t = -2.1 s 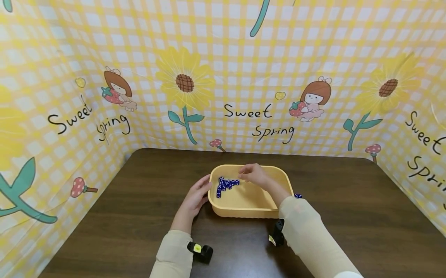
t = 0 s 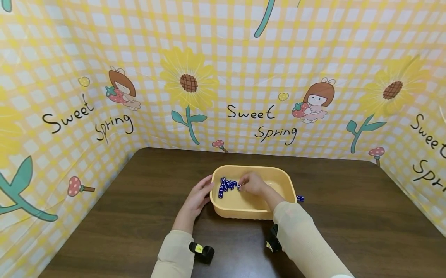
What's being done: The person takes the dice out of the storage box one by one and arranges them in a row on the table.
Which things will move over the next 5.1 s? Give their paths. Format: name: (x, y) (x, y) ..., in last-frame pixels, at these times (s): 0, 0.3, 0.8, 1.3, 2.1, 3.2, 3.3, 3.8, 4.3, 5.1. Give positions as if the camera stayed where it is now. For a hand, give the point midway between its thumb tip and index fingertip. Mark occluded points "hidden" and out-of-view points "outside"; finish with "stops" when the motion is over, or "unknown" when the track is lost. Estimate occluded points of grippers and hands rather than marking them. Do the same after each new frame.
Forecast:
blue die with white pips: (240, 188) (240, 187) (246, 179) (256, 172) (278, 166) (306, 183) (307, 185) (309, 194) (307, 197) (307, 198)
right hand: (230, 186) (230, 186) (237, 178) (247, 171) (269, 165) (298, 181) (299, 183) (300, 192) (299, 196) (298, 197)

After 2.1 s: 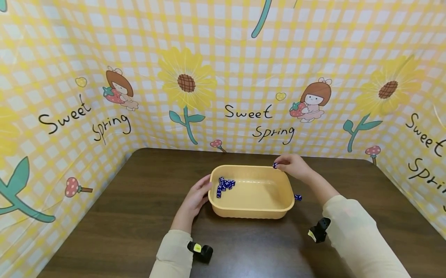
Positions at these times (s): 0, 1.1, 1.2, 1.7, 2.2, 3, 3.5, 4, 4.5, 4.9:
blue die with white pips: (275, 165) (304, 182) (305, 184) (307, 193) (304, 196) stops
right hand: (267, 165) (296, 180) (297, 182) (298, 191) (297, 195) (296, 196) (297, 192) (297, 176) (288, 164) (278, 160)

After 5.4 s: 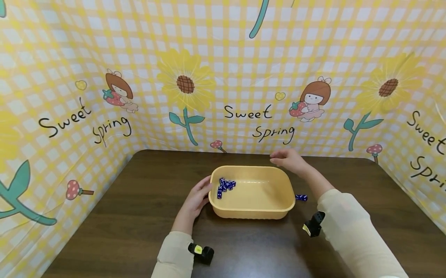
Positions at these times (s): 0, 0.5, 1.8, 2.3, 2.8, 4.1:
right hand: (262, 158) (242, 164) (214, 188) (212, 193) (212, 194) (215, 196)

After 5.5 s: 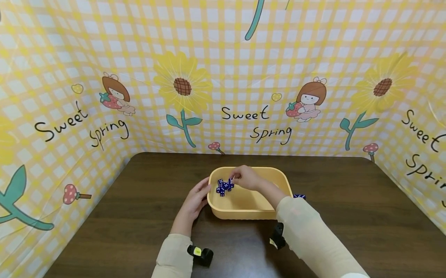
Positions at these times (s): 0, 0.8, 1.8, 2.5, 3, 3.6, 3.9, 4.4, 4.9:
blue die with white pips: (231, 181) (258, 165) (295, 162) (312, 175) (311, 189) (309, 196) stops
right hand: (223, 180) (251, 164) (288, 162) (305, 175) (304, 188) (301, 195) stops

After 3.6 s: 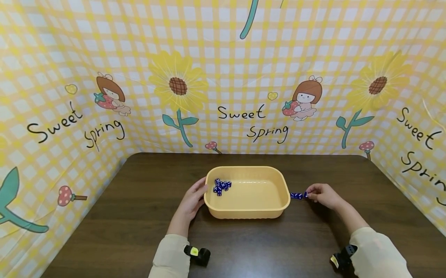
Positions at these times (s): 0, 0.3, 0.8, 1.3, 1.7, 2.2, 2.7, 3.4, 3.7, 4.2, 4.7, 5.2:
right hand: (298, 193) (297, 195) (296, 195) (295, 194) (298, 186) (295, 172) (285, 161) (258, 158) (250, 160) (238, 165) (226, 172) (222, 178)

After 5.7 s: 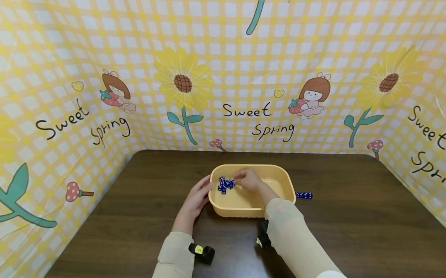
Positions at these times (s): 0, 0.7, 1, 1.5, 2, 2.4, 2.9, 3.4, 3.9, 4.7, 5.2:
blue die with white pips: (233, 182) (235, 183) (235, 185) (235, 184) (239, 179) (247, 174) (262, 167) (289, 164) (311, 168) (318, 187) (316, 193)
right hand: (226, 179) (226, 184) (226, 185) (225, 183) (230, 178) (238, 173) (254, 166) (279, 163) (302, 166) (309, 185) (307, 192)

